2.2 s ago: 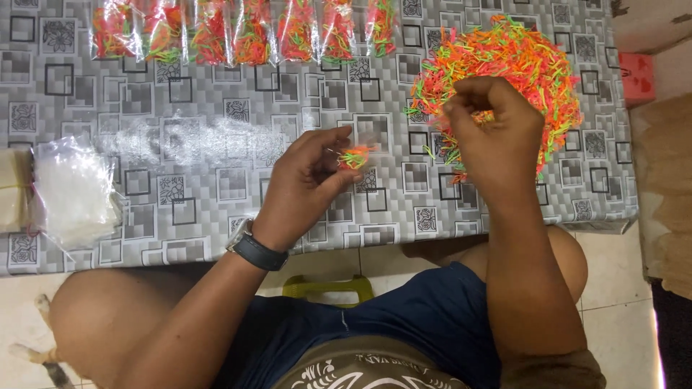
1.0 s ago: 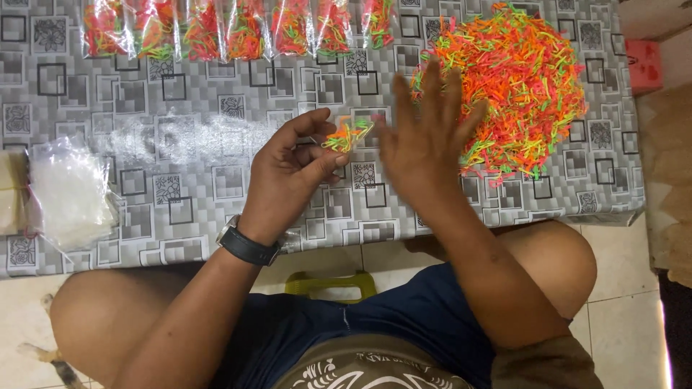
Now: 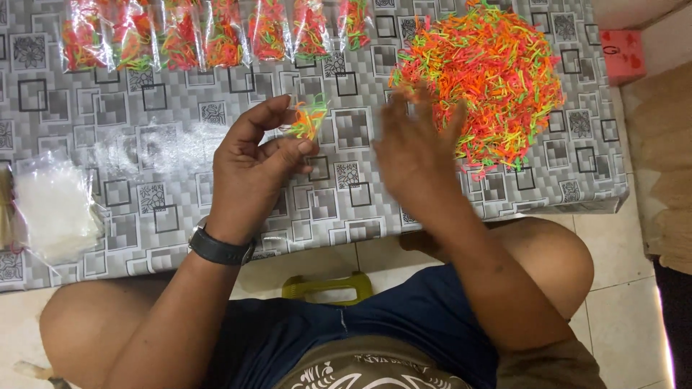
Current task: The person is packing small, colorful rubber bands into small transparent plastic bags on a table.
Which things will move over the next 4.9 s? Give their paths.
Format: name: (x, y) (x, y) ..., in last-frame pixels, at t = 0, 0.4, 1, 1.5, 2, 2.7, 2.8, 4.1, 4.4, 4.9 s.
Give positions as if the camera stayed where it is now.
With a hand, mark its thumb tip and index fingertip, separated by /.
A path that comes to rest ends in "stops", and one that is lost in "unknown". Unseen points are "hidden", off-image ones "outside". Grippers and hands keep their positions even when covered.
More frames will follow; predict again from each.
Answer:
small clear plastic bag: (308, 121) (312, 126) (315, 131) (315, 133) (331, 146) (340, 149) (338, 150) (320, 138) (325, 141) (328, 143)
pinch of colorful rubber bands: hidden hidden hidden (496, 66) (492, 88) (362, 124) (352, 136) hidden hidden hidden
left hand: (308, 146)/(288, 103) (312, 153)/(293, 107) (312, 157)/(295, 111) (316, 158)/(297, 112) (330, 170)/(315, 125) (337, 173)/(325, 130) (337, 173)/(325, 131) (326, 164)/(308, 118) (331, 168)/(313, 120) (334, 170)/(318, 123)
right hand: (383, 142)/(389, 104) (467, 111)/(480, 92) (498, 68)/(502, 50) (494, 75)/(497, 58) (494, 99)/(490, 80) (365, 130)/(372, 116) (360, 136)/(363, 113) (362, 134)/(355, 130) (452, 104)/(459, 104) (445, 101)/(457, 92)

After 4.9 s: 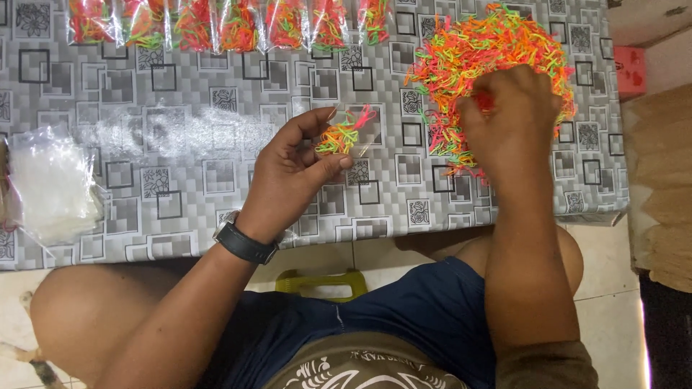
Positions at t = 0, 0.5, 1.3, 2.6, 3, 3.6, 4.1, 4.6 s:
small clear plastic bag: (343, 134) (346, 136) (346, 135) (347, 138) (353, 145) (354, 149) (354, 141) (335, 130)
pinch of colorful rubber bands: hidden hidden hidden (514, 88) (504, 91) (377, 124) hidden hidden
left hand: (347, 162)/(334, 113) (347, 163)/(334, 114) (348, 162)/(335, 114) (348, 166)/(337, 117) (352, 171)/(344, 122) (357, 173)/(351, 125) (353, 170)/(345, 121) (342, 156)/(326, 108)
right hand: (461, 101)/(473, 93) (480, 79)/(486, 69) (475, 73)/(465, 63) (518, 88)/(526, 72) (513, 96)/(510, 86) (381, 122)/(388, 103) (399, 110)/(393, 94) (366, 159)/(369, 129)

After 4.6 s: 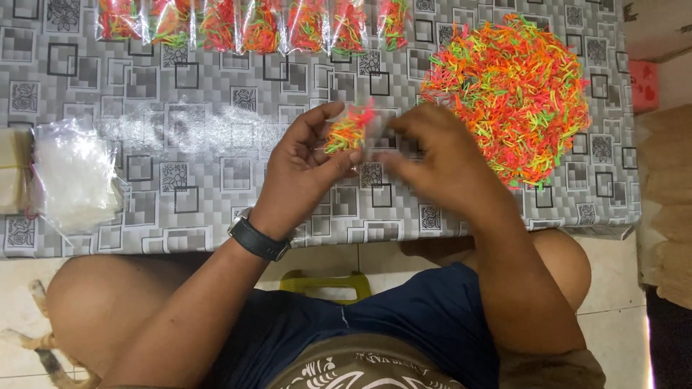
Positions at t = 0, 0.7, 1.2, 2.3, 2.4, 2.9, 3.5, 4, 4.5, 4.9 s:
small clear plastic bag: (349, 130) (352, 132) (353, 148) (356, 149) (355, 148) (359, 142) (338, 125) (165, 22) (60, 28) (114, 49)
left hand: (356, 155)/(342, 107) (349, 146)/(342, 129) (365, 164)/(367, 143) (363, 161)/(362, 162) (366, 163)/(366, 158) (357, 144)/(357, 137) (331, 135)/(332, 119) (159, 41)/(144, 11) (48, 40)/(23, 1) (96, 46)/(68, 18)
right hand: (379, 159)/(382, 130) (485, 96)/(487, 86) (373, 139)/(370, 120) (363, 152)/(367, 145) (365, 150)/(369, 143) (367, 141)/(370, 139) (464, 146)/(477, 137) (462, 218)/(445, 246) (358, 212)/(346, 188) (349, 187)/(340, 163)

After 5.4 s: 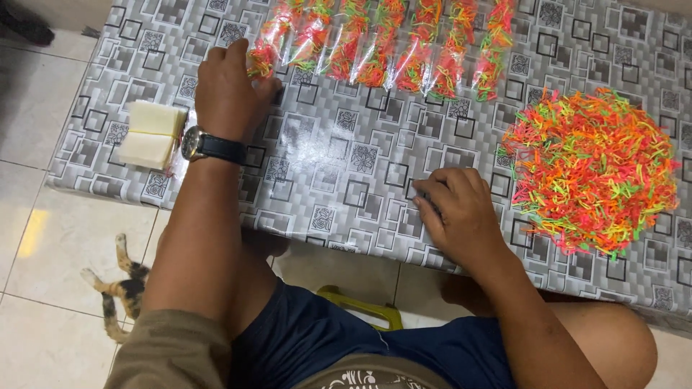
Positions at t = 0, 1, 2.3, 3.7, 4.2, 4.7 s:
small clear plastic bag: hidden hidden hidden (369, 149) (415, 183) (416, 177)
left hand: (269, 83)/(245, 43) (250, 145)/(232, 118) (218, 130)/(213, 131) (369, 131)/(371, 114) (427, 180)/(430, 153) (428, 182)/(427, 150)
right hand: (419, 199)/(417, 184) (419, 192)/(419, 182) (422, 191)/(419, 182) (545, 337)/(419, 342) unknown

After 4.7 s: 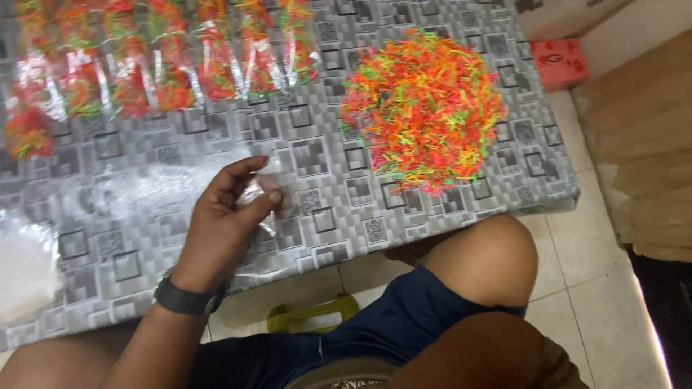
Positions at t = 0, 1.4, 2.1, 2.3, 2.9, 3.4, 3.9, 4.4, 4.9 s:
small clear plastic bag: (265, 197) (293, 179) (295, 193) (299, 190) (258, 183) (263, 181) (265, 177) stops
left hand: (277, 197)/(266, 163) (289, 199)/(272, 144) (295, 198)/(288, 157) (297, 195)/(290, 157) (279, 186)/(254, 146) (280, 189)/(260, 149) (282, 190)/(263, 152) stops

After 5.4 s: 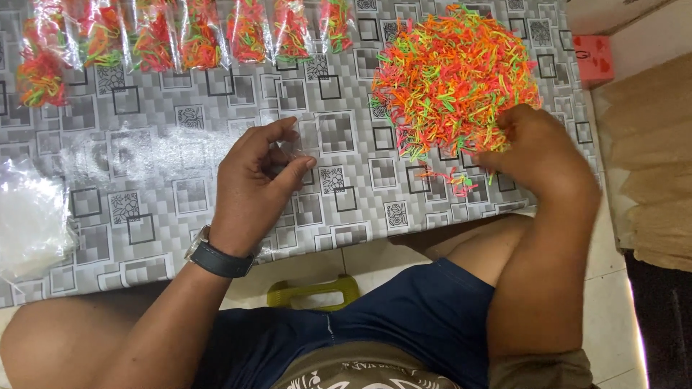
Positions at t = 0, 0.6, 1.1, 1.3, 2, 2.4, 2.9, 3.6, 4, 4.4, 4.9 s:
small clear plastic bag: (295, 144) (295, 144) (296, 145) (299, 146) (318, 151) (311, 147) (318, 149) (322, 142) (296, 133) (278, 129) (295, 140)
pinch of colorful rubber bands: hidden hidden hidden hidden (366, 119) (340, 122) (341, 135) (333, 132) (296, 133) (275, 134) (291, 144)
left hand: (309, 161)/(295, 121) (309, 162)/(296, 123) (310, 161)/(299, 123) (313, 163)/(299, 122) (325, 173)/(313, 129) (324, 171)/(304, 122) (325, 173)/(313, 128) (319, 171)/(309, 120) (308, 159)/(283, 102) (291, 158)/(259, 101) (301, 167)/(279, 112)
right hand: (476, 162)/(499, 124) (489, 109)/(493, 79) (452, 146)/(439, 141) (439, 141)/(455, 109) (369, 122)/(381, 110) (348, 132)/(354, 121) (352, 138)/(342, 135) (345, 131)/(348, 119) (354, 108)/(347, 82) (344, 131)/(333, 104) (430, 124)/(425, 120)

